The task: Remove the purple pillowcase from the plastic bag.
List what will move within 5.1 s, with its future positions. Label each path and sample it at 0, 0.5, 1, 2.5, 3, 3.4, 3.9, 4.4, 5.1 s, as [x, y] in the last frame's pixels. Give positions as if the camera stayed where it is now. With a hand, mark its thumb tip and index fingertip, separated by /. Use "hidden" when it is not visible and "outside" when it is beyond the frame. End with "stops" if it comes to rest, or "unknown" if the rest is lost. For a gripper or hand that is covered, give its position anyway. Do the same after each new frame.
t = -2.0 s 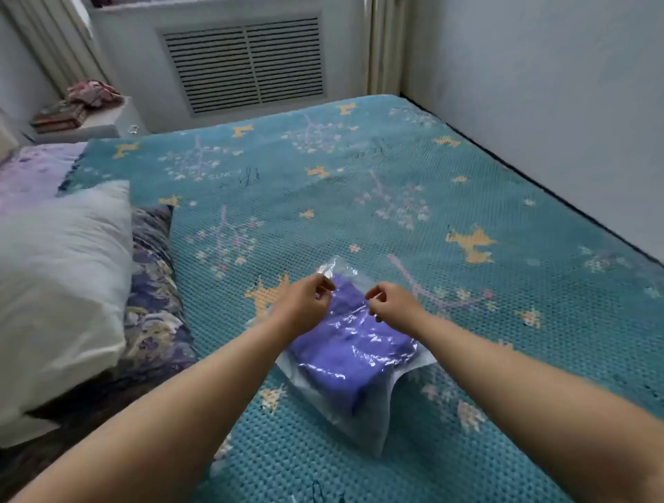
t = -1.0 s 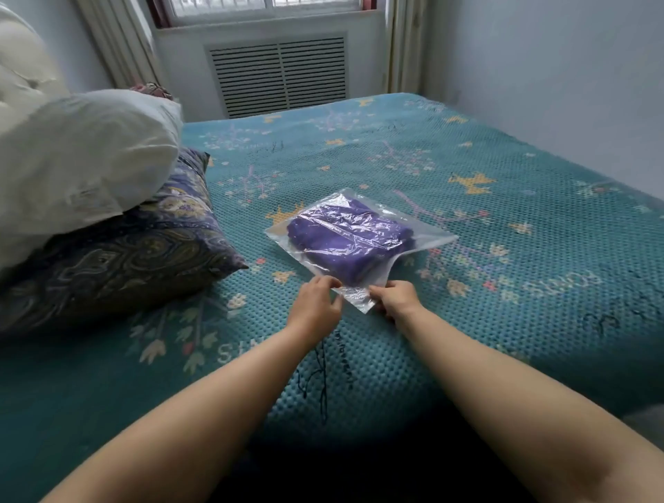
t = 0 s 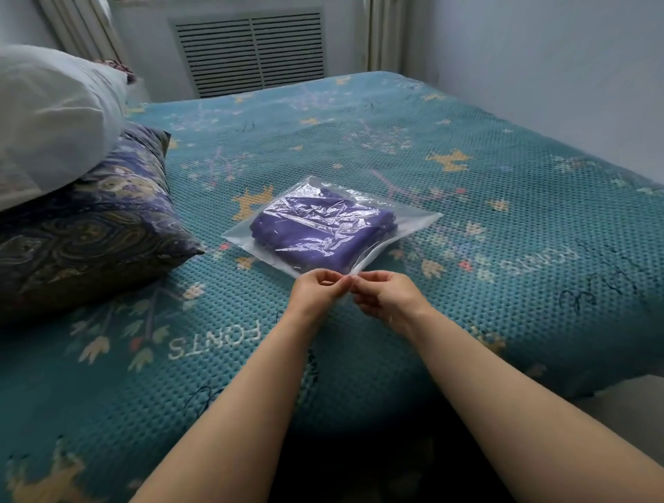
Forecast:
clear plastic bag: [327, 226] [326, 228] [329, 233] [331, 239] [329, 236] [329, 237] [335, 238] [336, 247] [336, 247]
left hand: [351, 280]/[346, 283] [346, 274]/[348, 287] [352, 280]/[350, 296] [350, 289]/[355, 290] [348, 277]/[349, 283] [343, 273]/[347, 287] [360, 277]/[351, 288] [345, 277]/[354, 269] [323, 284]/[329, 230]
right hand: [349, 279]/[350, 279] [348, 273]/[351, 274] [350, 277]/[346, 288] [350, 283]/[354, 296] [353, 287]/[354, 293] [367, 280]/[369, 287] [413, 258]/[426, 253] [388, 276]/[412, 266] [429, 262]/[425, 271]

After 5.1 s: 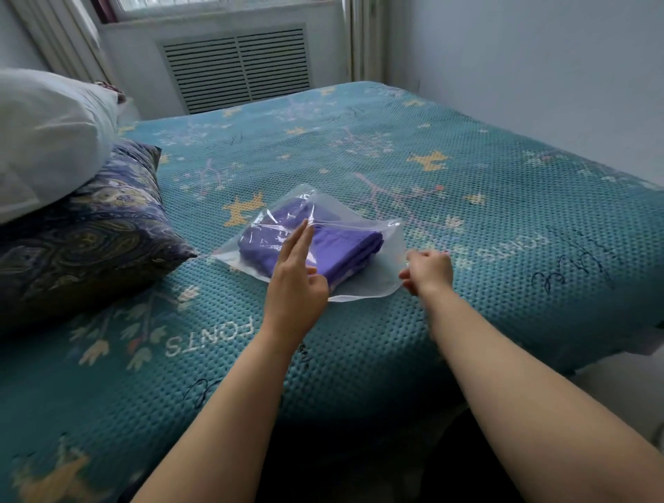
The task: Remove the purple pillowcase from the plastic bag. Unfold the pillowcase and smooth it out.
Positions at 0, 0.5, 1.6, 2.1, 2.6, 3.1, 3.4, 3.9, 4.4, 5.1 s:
clear plastic bag: [322, 241] [313, 233] [328, 212] [230, 234] [230, 234] [230, 234] [410, 175] [591, 178] [625, 170] [625, 170]
purple floral pillowcase: [316, 247] [310, 247] [477, 268] outside [304, 193] [305, 218] [415, 160] [522, 174] [402, 160] [374, 229]
second purple floral pillowcase: hidden hidden hidden hidden hidden [339, 282] [406, 224] [568, 217] [556, 196] [556, 196]
left hand: [310, 275]/[312, 224] [322, 292]/[328, 228] [310, 293]/[332, 228] [327, 286]/[377, 320] [282, 217]/[272, 197] [303, 268]/[276, 249] [324, 245]/[301, 219] [371, 232]/[363, 222] [340, 217]/[342, 200] [339, 251]/[336, 224]
right hand: [410, 251]/[407, 260] [317, 262]/[332, 282] [495, 219]/[454, 179] [456, 279]/[429, 267] [414, 167]/[362, 187] [342, 242]/[366, 232] [448, 195]/[459, 195] [510, 198]/[515, 208] [443, 125]/[419, 149] [387, 162]/[408, 187]

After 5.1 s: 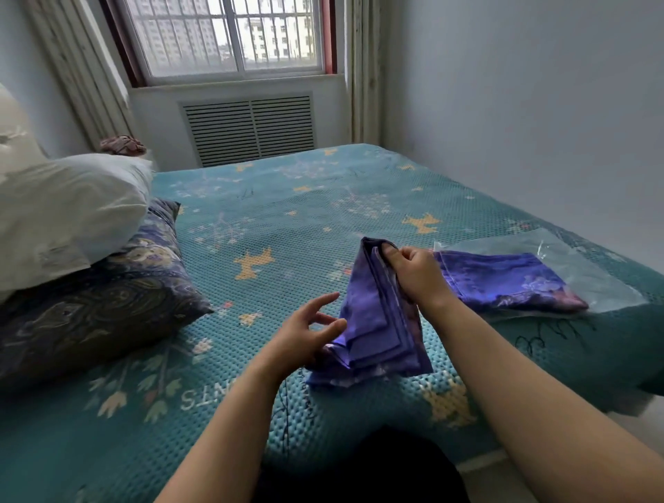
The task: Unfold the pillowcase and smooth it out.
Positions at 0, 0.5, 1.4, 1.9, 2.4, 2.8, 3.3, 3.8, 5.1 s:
purple floral pillowcase: [376, 322] [371, 322] [363, 357] [343, 343] [334, 344] [320, 342] [271, 359] [293, 330] [276, 381]
left hand: [343, 319]/[341, 295] [325, 305]/[322, 312] [352, 296]/[326, 258] [261, 264]/[264, 276] [223, 273]/[234, 272] [226, 276]/[231, 278] [105, 314]/[59, 298] [181, 381]/[174, 379] [172, 320]/[173, 343]
right hand: [384, 245]/[401, 267] [382, 243]/[389, 255] [368, 238]/[350, 246] [404, 240]/[396, 247] [383, 251]/[377, 265] [416, 253]/[420, 255] [305, 327]/[347, 302] [386, 257]/[385, 244] [335, 316]/[333, 304]

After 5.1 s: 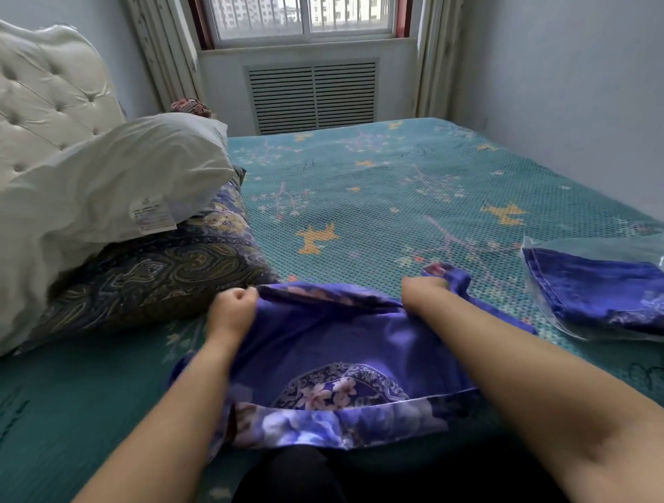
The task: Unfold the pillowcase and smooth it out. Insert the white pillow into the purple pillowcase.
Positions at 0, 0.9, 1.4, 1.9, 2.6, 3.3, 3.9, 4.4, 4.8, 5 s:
purple floral pillowcase: [342, 363] [332, 335] [338, 335] [321, 333] [304, 346] stops
white pillow: [104, 192] [104, 192] [104, 192] [104, 192] [65, 209] [102, 223] [352, 95] [510, 259] [507, 258] [536, 234]
left hand: [252, 290]/[252, 313] [281, 275]/[274, 247] [357, 281]/[351, 302] [268, 306]/[268, 307] [192, 214]/[174, 217] [90, 227]/[130, 247] [316, 94]/[322, 81] [394, 287]/[379, 260] [435, 301]/[383, 248] [421, 277]/[401, 218]
right hand: [413, 307]/[408, 293] [382, 259]/[402, 252] [348, 313]/[343, 314] [361, 303]/[376, 277] [279, 226]/[283, 227] [267, 251]/[276, 255] [364, 272]/[378, 267] [452, 266]/[458, 256] [532, 273]/[530, 269] [522, 268]/[504, 255]

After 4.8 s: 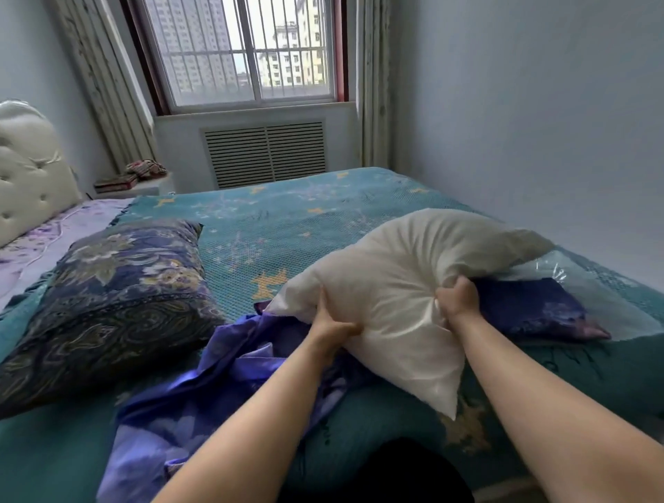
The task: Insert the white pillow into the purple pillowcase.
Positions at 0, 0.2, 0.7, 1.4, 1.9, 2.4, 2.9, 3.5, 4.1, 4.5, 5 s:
purple floral pillowcase: [244, 379] [244, 379] [244, 379] [244, 379] [244, 379] [244, 379] [244, 379] [260, 402] [250, 411] [240, 414] [229, 366]
white pillow: [410, 285] [418, 266] [476, 346] [476, 329] [460, 325] [510, 350] [512, 358] [443, 339] [424, 344] [435, 349] [443, 343]
left hand: [362, 328]/[318, 286] [347, 308]/[327, 260] [361, 342]/[364, 319] [364, 338]/[365, 301] [357, 329]/[365, 283] [384, 343]/[390, 299] [389, 335]/[379, 323] [263, 370]/[245, 368] [258, 322]/[264, 327] [215, 307]/[216, 294] [315, 280]/[313, 290]
right hand: [439, 296]/[439, 292] [420, 293]/[409, 283] [381, 334]/[380, 303] [386, 337]/[386, 334] [366, 281]/[387, 281] [379, 328]/[393, 318] [384, 348]/[392, 329] [344, 301]/[350, 285] [337, 332]/[336, 320] [348, 360]/[340, 347] [301, 377]/[295, 350]

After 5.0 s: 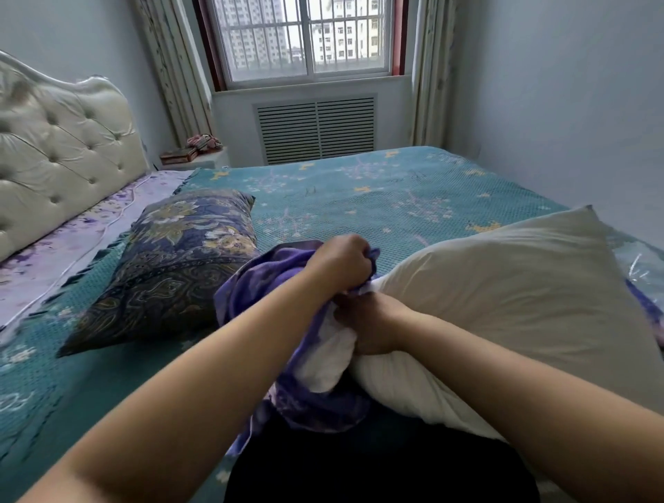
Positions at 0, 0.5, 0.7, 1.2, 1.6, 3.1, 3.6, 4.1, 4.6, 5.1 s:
purple floral pillowcase: [285, 322] [278, 318] [281, 337] [277, 320] [265, 329] [378, 315] [365, 340] [358, 332] [358, 352] [365, 324]
white pillow: [503, 322] [497, 313] [486, 319] [480, 324] [472, 325] [328, 182] [306, 236] [304, 232] [312, 228] [315, 213]
left hand: [366, 252]/[363, 262] [368, 281]/[376, 288] [317, 267]/[316, 272] [357, 293]/[354, 310] [319, 336]/[315, 320] [305, 340]/[316, 343] [302, 345]/[307, 358] [232, 306]/[247, 310] [267, 292]/[258, 285] [306, 241]/[297, 249]
right hand: [345, 344]/[340, 318] [322, 329]/[316, 300] [325, 342]/[324, 285] [334, 367]/[332, 347] [329, 323]/[321, 340] [369, 247]/[371, 233] [471, 308]/[472, 338] [461, 307]/[442, 309] [429, 292]/[438, 276] [412, 233]/[403, 228]

